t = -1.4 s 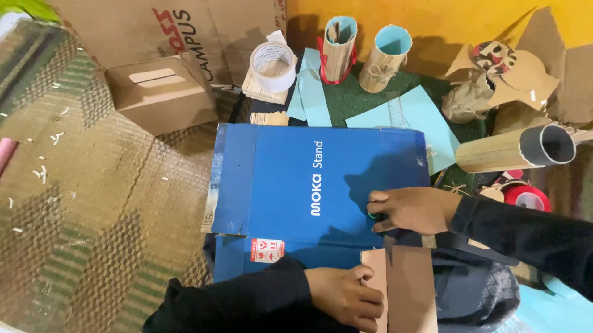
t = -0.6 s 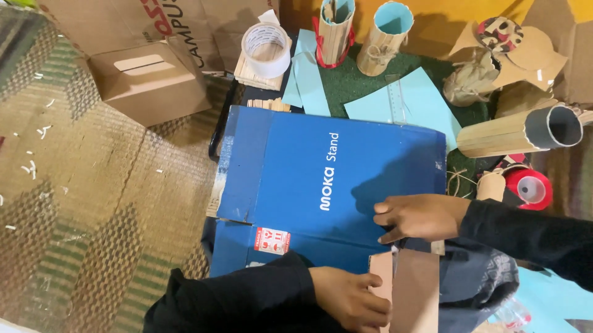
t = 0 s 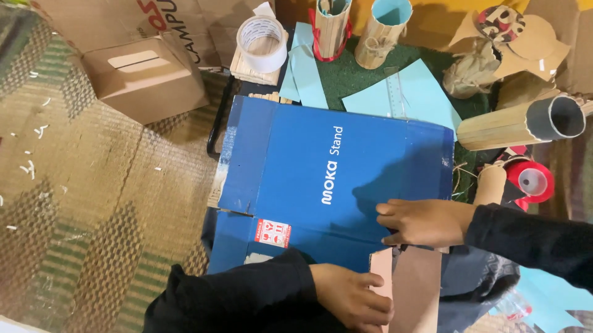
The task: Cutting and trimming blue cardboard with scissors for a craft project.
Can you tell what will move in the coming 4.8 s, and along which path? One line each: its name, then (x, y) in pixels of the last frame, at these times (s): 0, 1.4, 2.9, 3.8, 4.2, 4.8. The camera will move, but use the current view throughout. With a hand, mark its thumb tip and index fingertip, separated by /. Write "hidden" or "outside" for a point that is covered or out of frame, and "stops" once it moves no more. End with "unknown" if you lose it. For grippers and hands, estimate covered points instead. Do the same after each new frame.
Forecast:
flattened blue Moka Stand box: (329, 205) (335, 209) (343, 195) (335, 205) (342, 243) (421, 304)
green-handled scissors: (397, 246) (401, 259) (438, 102) (423, 118) stops
small blue and brown cardboard rectangle: (381, 277) (383, 287) (367, 86) (359, 94) stops
left hand: (379, 324)/(375, 320) outside/(377, 326) (378, 75)/(369, 93) (241, 193)/(217, 181) (227, 205)/(231, 195) (198, 210)/(199, 181)
right hand: (402, 241)/(393, 240) (415, 247)/(402, 251) (447, 117)/(446, 110) (441, 242)/(456, 223) (478, 278)/(495, 250) outside

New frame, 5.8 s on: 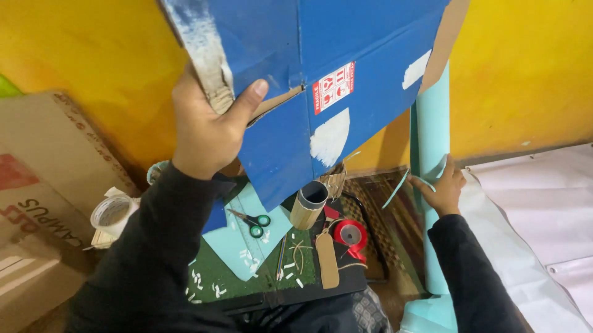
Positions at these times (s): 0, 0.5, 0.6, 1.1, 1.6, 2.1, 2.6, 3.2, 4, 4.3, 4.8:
flattened blue Moka Stand box: (320, 74) (389, 59) (398, 55) (436, 78) (416, 105) (407, 110) (404, 113) (413, 114) (405, 120) (402, 122) (383, 129)
large roll of light blue paper: (433, 176) (482, 172) (500, 175) (485, 155) (463, 152) (467, 94) (467, 94) (467, 94) (451, 159) (449, 158) (434, 188)
left hand: (259, 89)/(238, 65) (337, 60)/(325, 28) (350, 58)/(341, 27) (383, 97)/(381, 89) (373, 127)/(371, 111) (371, 127)/(370, 113) (387, 134)/(365, 140) (368, 123)/(366, 127) (360, 91)/(348, 91) (369, 84)/(358, 73) (437, 127)/(447, 101)
right hand: (410, 178)/(450, 155) (464, 190)/(502, 171) (483, 193)/(523, 176) (464, 185)/(501, 158) (445, 168)/(484, 148) (423, 69)/(433, 32) (414, 74)/(403, 55) (455, 101)/(497, 69) (426, 124)/(468, 97) (432, 103)/(473, 78) (443, 101)/(431, 85)

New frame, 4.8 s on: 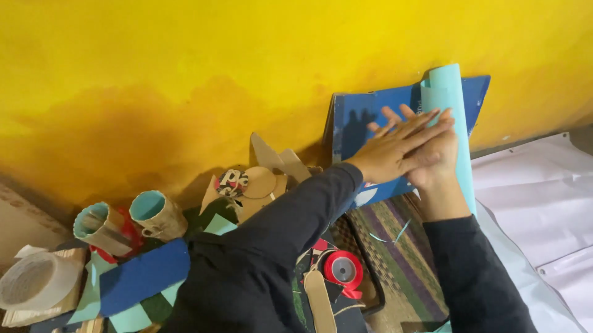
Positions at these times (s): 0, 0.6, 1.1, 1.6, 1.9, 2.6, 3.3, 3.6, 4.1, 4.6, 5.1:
small blue and brown cardboard rectangle: (145, 277) (145, 277) (145, 277) (145, 277) (131, 272) outside outside outside (172, 331) outside (198, 319)
stick-covered tube with dark grey lining: (290, 242) (290, 242) (290, 242) (290, 242) (290, 242) (290, 242) (283, 240) (280, 247) (270, 267) (222, 300) (218, 307)
left hand: (441, 160)/(450, 123) (374, 190)/(372, 173) outside (124, 316)/(119, 303) (125, 288)/(119, 288) outside outside outside outside outside (180, 316)/(160, 293)
right hand: (451, 129)/(430, 104) (380, 153)/(379, 116) (307, 301)/(310, 266) (194, 316)/(199, 294) (189, 315)/(194, 297) (182, 327)/(195, 291) (260, 265)/(305, 241) (260, 273)/(294, 249) (267, 278)/(264, 265) outside/(241, 286) outside/(241, 293)

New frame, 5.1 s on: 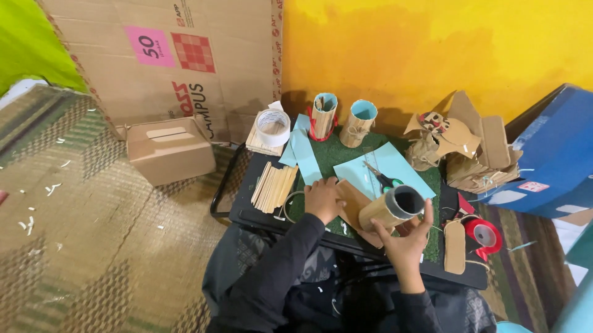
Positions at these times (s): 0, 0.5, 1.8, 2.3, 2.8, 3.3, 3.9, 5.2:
small blue and brown cardboard rectangle: (358, 212) (336, 205) (340, 229) (352, 208) (334, 206) stops
stick-covered tube with dark grey lining: (391, 209) (438, 215) (368, 197) (450, 220) (415, 212) (373, 204) stops
thin tape ring: (297, 207) (297, 207) (297, 207) (297, 207) (297, 207) (291, 197) (276, 193) (276, 193)
left hand: (344, 203)/(335, 181) (317, 216)/(307, 216) (320, 242)/(323, 248) (306, 220)/(318, 199) (307, 227)/(300, 219) (282, 214)/(286, 213) (324, 237)/(319, 220) (334, 299)/(331, 285)
right hand: (374, 224)/(436, 203) (420, 224)/(492, 221) (356, 219)/(394, 184) (432, 231)/(504, 226) (394, 225)/(462, 215) (354, 221)/(400, 203) (351, 242)/(400, 224) outside

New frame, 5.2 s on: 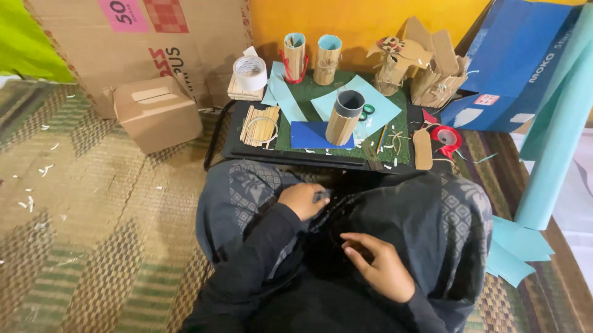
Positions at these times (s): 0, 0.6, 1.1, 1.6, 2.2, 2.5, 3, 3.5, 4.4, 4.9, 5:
yellow and blue pencil: (381, 138) (381, 138) (402, 127) (374, 102) (371, 104) (373, 108) (377, 129) (362, 151) (367, 152) (387, 136) (388, 136)
left hand: (323, 201)/(320, 193) (354, 125)/(337, 94) (345, 124)/(335, 89) (342, 126)/(335, 99) (343, 125)/(339, 98) (345, 123)/(337, 95) (344, 122)/(334, 93) (342, 124)/(336, 96) stops
right hand: (349, 253)/(344, 237) (386, 136)/(394, 140) (396, 138)/(402, 127) (362, 110)/(368, 105) (356, 112)/(361, 107) (354, 115)/(359, 111) (355, 125)/(363, 127) (352, 148)/(355, 146) (352, 151)/(361, 155) (369, 137)/(378, 140) (368, 137)/(378, 139)

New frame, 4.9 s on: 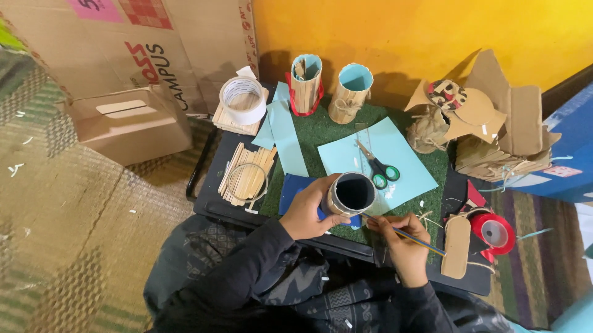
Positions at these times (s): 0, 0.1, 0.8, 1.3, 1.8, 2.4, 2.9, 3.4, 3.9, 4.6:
yellow and blue pencil: (408, 237) (408, 236) (340, 267) (448, 174) (320, 125) (291, 154) (293, 142) (339, 132) (379, 146) (395, 224)
left hand: (347, 219)/(342, 177) (346, 219)/(341, 177) (346, 219)/(342, 176) (340, 215)/(343, 170) (340, 214)/(338, 171) (338, 213)/(337, 169) (338, 210)/(338, 166) (339, 214)/(337, 170) stops
right hand: (383, 223)/(394, 231) (382, 222)/(394, 230) (339, 248)/(343, 252) (426, 164)/(447, 153) (311, 150)/(314, 149) (301, 176)/(300, 177) (302, 169)/(302, 163) (326, 162)/(329, 155) (352, 167)/(356, 162) (362, 210)/(373, 215)

